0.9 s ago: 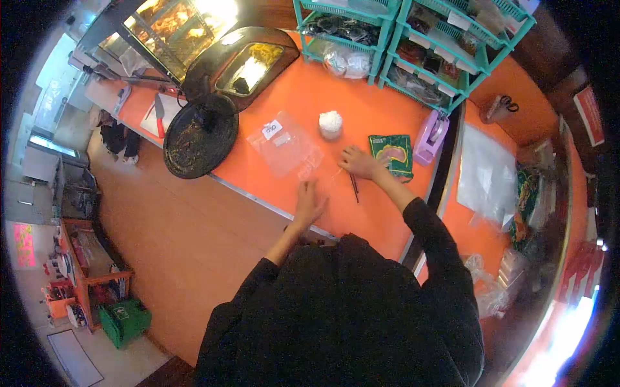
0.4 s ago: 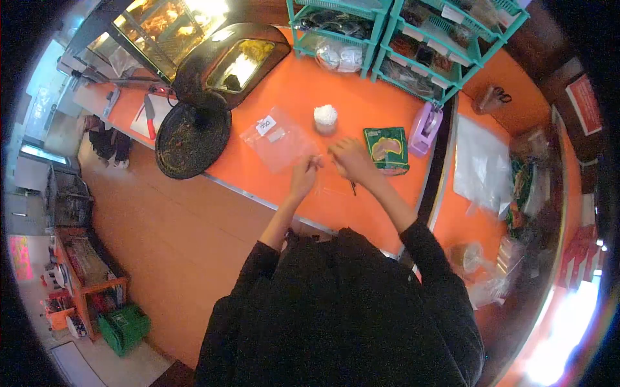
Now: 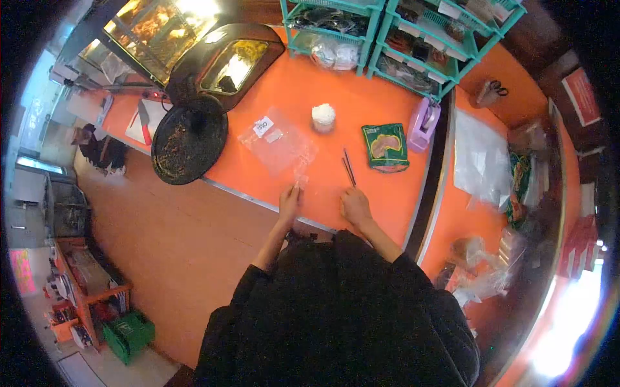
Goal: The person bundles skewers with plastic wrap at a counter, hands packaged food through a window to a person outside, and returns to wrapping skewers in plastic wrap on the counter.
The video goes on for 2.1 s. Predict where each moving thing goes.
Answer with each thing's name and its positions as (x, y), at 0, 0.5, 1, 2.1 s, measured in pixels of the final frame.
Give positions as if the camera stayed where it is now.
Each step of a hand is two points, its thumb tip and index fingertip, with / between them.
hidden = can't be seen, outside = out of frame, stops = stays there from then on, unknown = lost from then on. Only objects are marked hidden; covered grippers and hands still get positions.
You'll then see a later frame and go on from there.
small clear plastic wrapper: (299, 180) (314, 182) (299, 176) (291, 186)
thin pale wooden skewer: (328, 167) (327, 182) (323, 179) (296, 186)
left hand: (296, 184)/(301, 192) (323, 188)/(324, 187) (298, 179)/(305, 182) (288, 186)/(296, 190)
right hand: (343, 200)/(346, 199) (332, 188)/(333, 181) (322, 179)/(327, 177) (292, 192)/(295, 188)

